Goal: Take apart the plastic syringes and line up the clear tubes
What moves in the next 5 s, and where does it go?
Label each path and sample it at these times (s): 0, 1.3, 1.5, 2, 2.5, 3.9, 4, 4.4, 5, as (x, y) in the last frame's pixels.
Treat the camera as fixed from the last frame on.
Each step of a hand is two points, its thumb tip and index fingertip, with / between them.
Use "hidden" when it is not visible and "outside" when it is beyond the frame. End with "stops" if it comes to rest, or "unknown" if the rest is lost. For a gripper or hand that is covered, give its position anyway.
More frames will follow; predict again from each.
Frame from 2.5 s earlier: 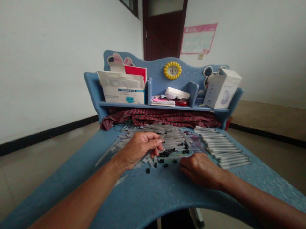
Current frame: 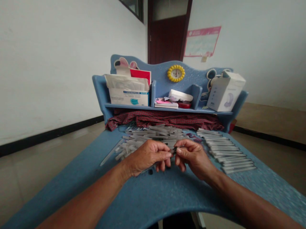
clear plastic tube: (172, 151) (172, 165) (172, 167) (174, 164) (180, 158) (151, 184) stops
left hand: (175, 155)/(172, 162) (170, 171)/(171, 174) (171, 171)/(171, 173) (172, 174)/(173, 171) (176, 161)/(175, 162) (125, 189)/(127, 193) (124, 189)/(126, 193) (123, 192)/(126, 194) (128, 186)/(129, 183)
right hand: (176, 150)/(175, 148) (174, 166)/(180, 173) (175, 167)/(179, 174) (175, 163)/(182, 175) (181, 155)/(185, 168) (171, 182)/(179, 187) (172, 181)/(180, 186) (172, 183)/(179, 186) (170, 185)/(174, 188)

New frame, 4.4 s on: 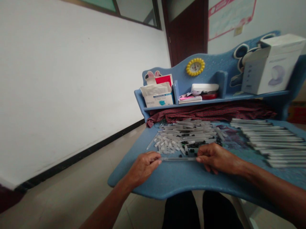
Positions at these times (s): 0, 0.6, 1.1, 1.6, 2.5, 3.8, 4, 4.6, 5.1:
clear plastic tube: (179, 159) (178, 158) (179, 159) (180, 161) (224, 142) (204, 144) (207, 146) hidden hidden
left hand: (161, 161)/(163, 163) (162, 157)/(163, 156) (166, 153)/(166, 158) (167, 156)/(166, 162) (170, 157)/(169, 159) (174, 162)/(173, 166) (174, 163)/(173, 168) (195, 164)/(202, 159) (181, 140)/(187, 141)
right hand: (195, 160)/(203, 165) (193, 161)/(198, 165) (193, 165)/(200, 172) (192, 165)/(197, 171) (259, 140)/(263, 144) (216, 146)/(216, 147) (221, 147)/(222, 148) (205, 161)/(206, 161) (204, 142)/(206, 143)

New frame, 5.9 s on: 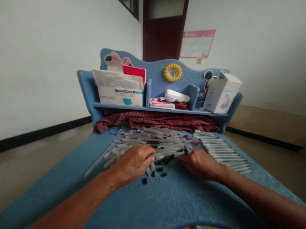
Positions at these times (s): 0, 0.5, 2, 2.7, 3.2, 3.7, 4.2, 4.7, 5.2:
translucent syringe with black tip: (156, 155) (157, 157) (156, 158) (157, 157) (157, 157) (157, 158) (154, 162) (156, 151) (158, 152)
left hand: (154, 157)/(156, 160) (154, 159)/(157, 162) (151, 158)/(152, 161) (151, 158)/(153, 161) (152, 160)/(152, 165) (153, 161)/(153, 165) (156, 165)/(153, 168) (160, 156)/(160, 156) (162, 158)/(161, 155)
right hand: (184, 163)/(185, 164) (188, 168)/(184, 170) (183, 163)/(182, 165) (187, 160)/(188, 164) (189, 158)/(189, 163) (186, 151)/(187, 157) (186, 154)/(189, 160) (178, 155)/(178, 160) (196, 169)/(195, 172)

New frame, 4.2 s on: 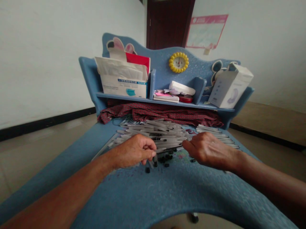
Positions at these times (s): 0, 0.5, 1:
translucent syringe with black tip: (157, 152) (159, 142) (161, 143)
left hand: (158, 156)/(156, 158) (163, 147)/(163, 147) (165, 148)/(164, 146)
right hand: (189, 146)/(191, 152) (181, 147)/(181, 152) (197, 161)/(196, 164)

